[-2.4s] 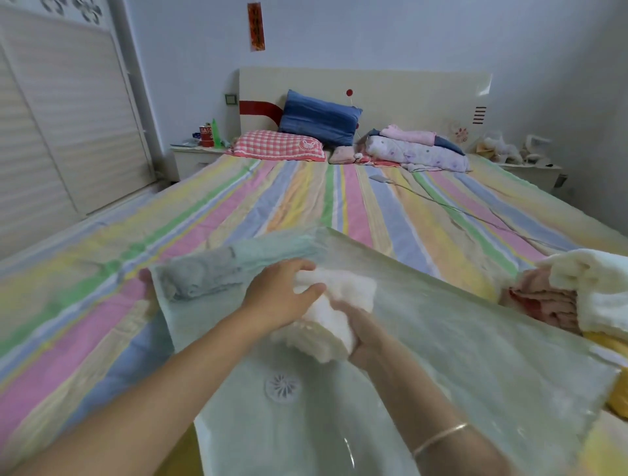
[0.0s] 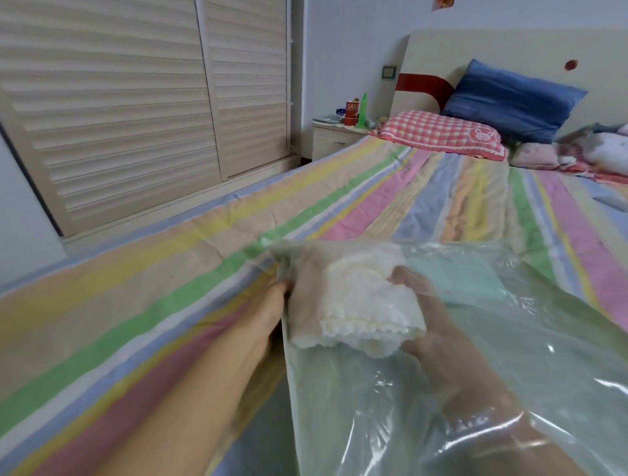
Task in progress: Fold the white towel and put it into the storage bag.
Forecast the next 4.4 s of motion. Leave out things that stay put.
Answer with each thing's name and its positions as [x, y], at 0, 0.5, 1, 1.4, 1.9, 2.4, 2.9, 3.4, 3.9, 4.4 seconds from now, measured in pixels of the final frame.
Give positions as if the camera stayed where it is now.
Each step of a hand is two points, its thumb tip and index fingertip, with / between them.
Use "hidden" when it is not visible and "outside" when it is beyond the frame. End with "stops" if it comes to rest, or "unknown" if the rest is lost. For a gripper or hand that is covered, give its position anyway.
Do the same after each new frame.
clear vacuum storage bag: hidden [499, 396] [503, 398] outside stops
white towel: hidden [366, 290] [356, 291] [351, 291] [361, 283] stops

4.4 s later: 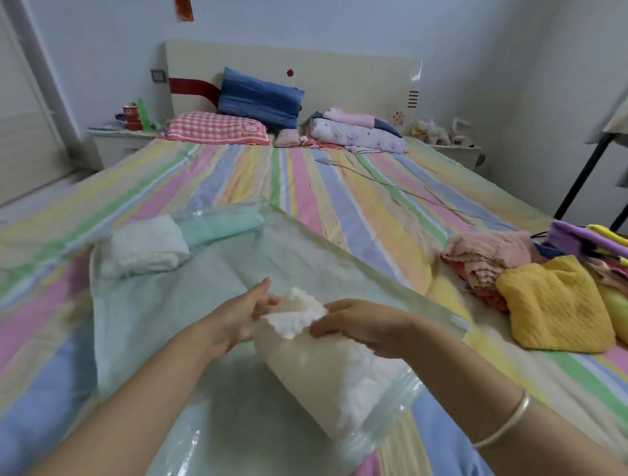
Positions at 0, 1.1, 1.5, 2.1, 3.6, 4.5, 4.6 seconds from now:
clear vacuum storage bag: [245, 314] [245, 314] [245, 314] [245, 314] [252, 317] [285, 344] [292, 338]
white towel: [329, 363] [353, 341] [356, 339] [359, 322] [444, 323] [306, 320] hidden
left hand: [273, 280]/[288, 307] [334, 304]/[293, 277] [329, 320]/[316, 312] [326, 334]/[336, 296] [362, 428]/[348, 419] [355, 269]/[344, 275] [343, 254]/[338, 268]
right hand: [313, 331]/[305, 334] [367, 329]/[360, 327] [404, 363]/[400, 352] [368, 343]/[351, 306] [455, 320]/[462, 330] [317, 302]/[304, 306] unknown

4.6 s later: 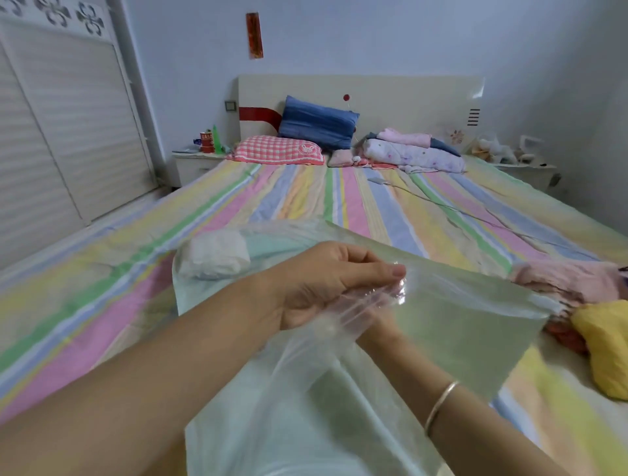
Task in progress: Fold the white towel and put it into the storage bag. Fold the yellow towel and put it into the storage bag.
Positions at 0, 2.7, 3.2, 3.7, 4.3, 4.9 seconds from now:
clear vacuum storage bag: [343, 348] [309, 327] stops
left hand: [400, 271]/[395, 284] [259, 239]/[256, 225] [260, 240]/[260, 226] [261, 245]/[263, 229] [299, 242]/[305, 229] [456, 350]/[450, 308]

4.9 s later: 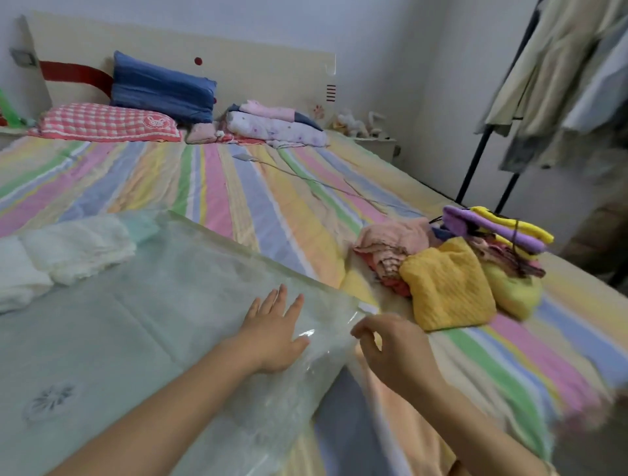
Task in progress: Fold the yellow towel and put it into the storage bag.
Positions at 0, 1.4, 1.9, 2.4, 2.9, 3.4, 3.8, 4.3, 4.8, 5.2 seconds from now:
clear vacuum storage bag: [147, 339] [147, 339] [147, 339] [147, 339] [147, 339] [147, 339] [147, 339] [137, 355] [132, 352] [134, 387]
yellow towel: [448, 286] [193, 342] [182, 373] [186, 352] [186, 423] [178, 427] [206, 411] [341, 379] [367, 385] [272, 437]
left hand: [307, 329]/[301, 287] [148, 314]/[161, 332] [199, 354]/[189, 355] [180, 316]/[191, 320] [206, 345]/[207, 357] [182, 358]/[188, 359] [152, 342]/[151, 336] [290, 464]/[272, 398] [247, 393]/[245, 387] [238, 349]/[237, 365]
right hand: [363, 335]/[351, 334] [245, 321]/[242, 313] [194, 403]/[205, 341] [274, 363]/[256, 316] [231, 412]/[195, 372] [208, 433]/[202, 397] [201, 428]/[214, 390] [300, 343]/[319, 347] [317, 342]/[341, 343] [293, 443]/[312, 401]

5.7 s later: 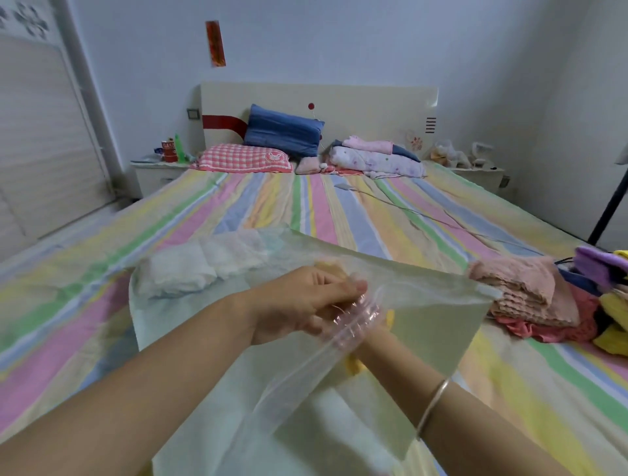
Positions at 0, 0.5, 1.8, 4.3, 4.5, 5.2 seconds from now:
clear vacuum storage bag: [304, 353] [280, 297] [298, 297] [296, 331] stops
yellow towel: [351, 314] [308, 270] [311, 239] [313, 244] [317, 248] [317, 248]
left hand: [364, 286]/[368, 314] [270, 249]/[273, 244] [314, 246]/[319, 241] [283, 247]/[274, 229] [284, 249]/[290, 234] [441, 318]/[438, 293]
right hand: [339, 299]/[340, 282] [294, 265]/[306, 247] [310, 271]/[311, 269] [300, 263]/[296, 253] [314, 285]/[322, 287] [458, 408]/[457, 403]

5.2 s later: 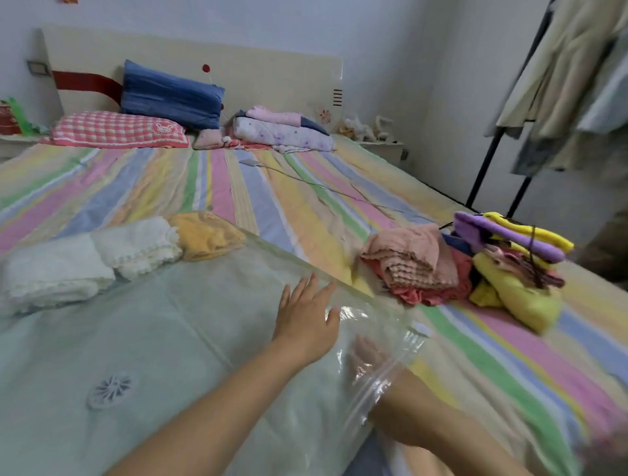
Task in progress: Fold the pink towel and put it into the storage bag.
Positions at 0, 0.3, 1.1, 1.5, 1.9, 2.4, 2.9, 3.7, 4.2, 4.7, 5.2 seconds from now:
pink towel: [410, 255] [410, 255] [397, 265] [400, 271] [400, 271] [397, 269] [387, 247] [297, 360] [345, 351] [342, 364] [340, 335]
left hand: [335, 302]/[333, 274] [338, 326]/[334, 304] [370, 277]/[373, 262] [403, 259]/[395, 272] [400, 265]/[396, 266] [401, 271]/[396, 271] [377, 242]/[349, 244] [285, 356]/[267, 333] [290, 444]/[280, 422] outside outside
right hand: [355, 395]/[355, 387] [438, 323]/[426, 318] [438, 247]/[432, 244] [448, 251]/[444, 270] [431, 252]/[441, 265] [429, 259]/[453, 245] [410, 240]/[409, 241] [303, 365]/[281, 383] [344, 380]/[341, 371] [358, 430]/[327, 389] [359, 407]/[351, 350]

